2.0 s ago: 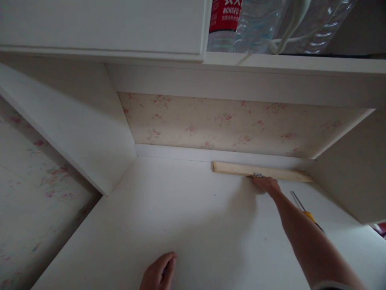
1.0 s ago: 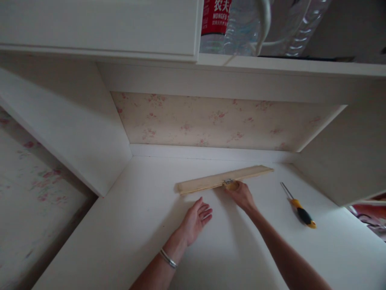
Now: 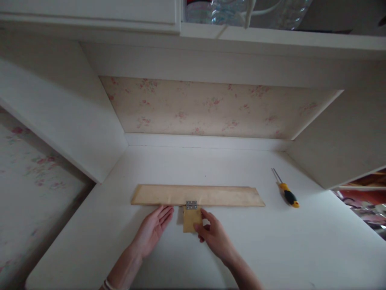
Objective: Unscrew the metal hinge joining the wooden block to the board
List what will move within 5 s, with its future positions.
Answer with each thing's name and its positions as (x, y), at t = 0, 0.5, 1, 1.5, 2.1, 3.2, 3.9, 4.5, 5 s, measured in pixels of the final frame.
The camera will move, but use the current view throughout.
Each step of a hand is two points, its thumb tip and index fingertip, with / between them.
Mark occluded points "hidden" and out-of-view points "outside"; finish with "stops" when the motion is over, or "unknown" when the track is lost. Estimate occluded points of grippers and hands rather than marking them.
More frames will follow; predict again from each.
wooden board with hinged block: (197, 197) (193, 197) (193, 197) (192, 196) (190, 201) stops
yellow and black screwdriver: (286, 191) (286, 191) (283, 187) (260, 191) (208, 199) (199, 205) (194, 201) (193, 203) (194, 204)
left hand: (164, 207)/(167, 205) (180, 218)/(180, 212) (186, 211)/(188, 211) (186, 211)/(187, 211) (185, 217)/(186, 216) (184, 221)/(187, 217) (184, 223)/(188, 219) (184, 223)/(187, 220) (184, 215)/(184, 218)
right hand: (196, 223)/(196, 212) (222, 211)/(219, 206) (277, 189)/(285, 189) unknown

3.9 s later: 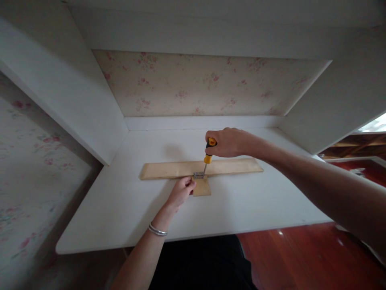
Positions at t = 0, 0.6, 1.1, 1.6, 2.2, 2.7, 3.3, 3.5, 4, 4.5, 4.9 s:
right hand: (206, 149)/(210, 145) (206, 157)/(208, 149) (204, 152)/(213, 148) (207, 157)/(207, 147) (207, 154)/(205, 144) (202, 151)/(209, 145) (204, 154)/(206, 145) (205, 153)/(205, 145) (202, 148)/(209, 141) (206, 151)/(202, 143) (205, 150)/(202, 144)

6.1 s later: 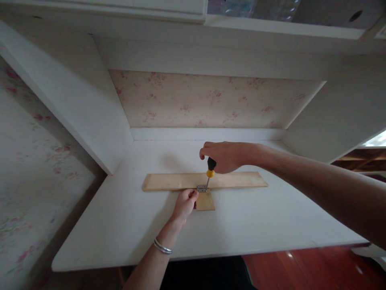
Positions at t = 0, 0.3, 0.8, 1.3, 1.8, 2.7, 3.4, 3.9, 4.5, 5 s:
yellow and black screwdriver: (210, 172) (211, 171) (209, 170) (209, 170) (210, 170) (209, 169) (211, 170) (211, 170) (226, 163) (254, 189)
left hand: (200, 192)/(199, 197) (199, 192)/(199, 197) (200, 192)/(199, 197) (200, 192)/(199, 197) (200, 192)/(199, 197) (199, 192)/(199, 196) (199, 192)/(199, 198) (199, 192)/(199, 197) (195, 193)/(195, 197) (208, 193)/(209, 193)
right hand: (210, 169)/(203, 160) (210, 166)/(204, 159) (205, 164)/(207, 157) (208, 166)/(203, 160) (209, 164)/(208, 160) (209, 163)/(207, 160) (210, 166)/(203, 158) (220, 162)/(211, 164) (241, 162)/(233, 158) (267, 195)/(267, 188)

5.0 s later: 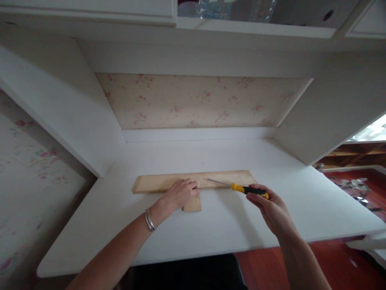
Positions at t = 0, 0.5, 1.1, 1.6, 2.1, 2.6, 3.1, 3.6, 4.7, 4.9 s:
yellow and black screwdriver: (239, 188) (233, 204) (228, 206) (228, 205) (225, 206) (221, 205) (221, 198) (203, 173) (184, 167) (180, 165)
left hand: (195, 193)/(197, 194) (198, 189)/(196, 192) (201, 187)/(194, 191) (197, 192)/(198, 194) (201, 188)/(195, 189) (164, 163)/(165, 164) (139, 162)/(139, 162) (138, 161)/(138, 162) (185, 190)/(186, 197) (184, 190)/(185, 197)
right hand: (250, 194)/(252, 187) (245, 211)/(247, 203) (237, 213)/(239, 205) (238, 213)/(240, 204) (235, 213)/(236, 205) (231, 212)/(233, 204) (236, 188)/(232, 186) (219, 157)/(209, 164) (185, 148)/(184, 156) (178, 147)/(181, 155)

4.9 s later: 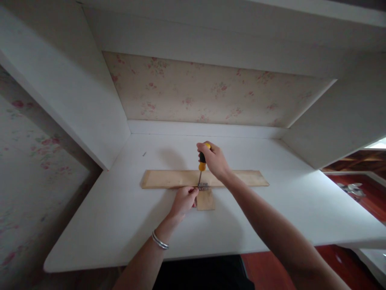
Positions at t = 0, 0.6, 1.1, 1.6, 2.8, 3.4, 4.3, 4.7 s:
right hand: (201, 144)/(202, 153) (201, 159)/(212, 153) (207, 164)/(207, 156) (201, 155)/(213, 155) (206, 160)/(210, 154) (201, 155)/(212, 153) (203, 160)/(211, 155) (203, 158)/(214, 156)

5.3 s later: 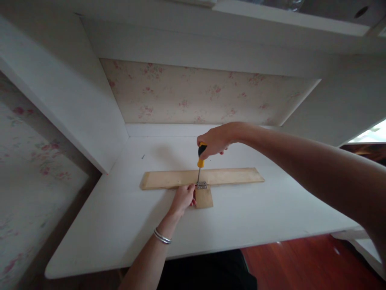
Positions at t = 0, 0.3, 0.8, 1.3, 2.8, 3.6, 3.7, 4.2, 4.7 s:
yellow and black screwdriver: (201, 162) (202, 163) (201, 163) (201, 163) (202, 162) (206, 155) (210, 152) (255, 180) (253, 191)
left hand: (195, 185)/(197, 193) (195, 185)/(198, 193) (194, 185)/(197, 193) (197, 185)/(198, 193) (198, 185)/(198, 192) (196, 185)/(197, 193) (195, 184)/(194, 193) (198, 182)/(199, 186) (199, 181)/(200, 185)
right hand: (202, 159)/(205, 154) (201, 160)/(201, 152) (198, 156)/(211, 155) (201, 159)/(204, 154) (199, 159)/(205, 153) (220, 144)/(210, 149) (229, 146)/(218, 146) (274, 188)/(275, 180) (270, 200)/(271, 193)

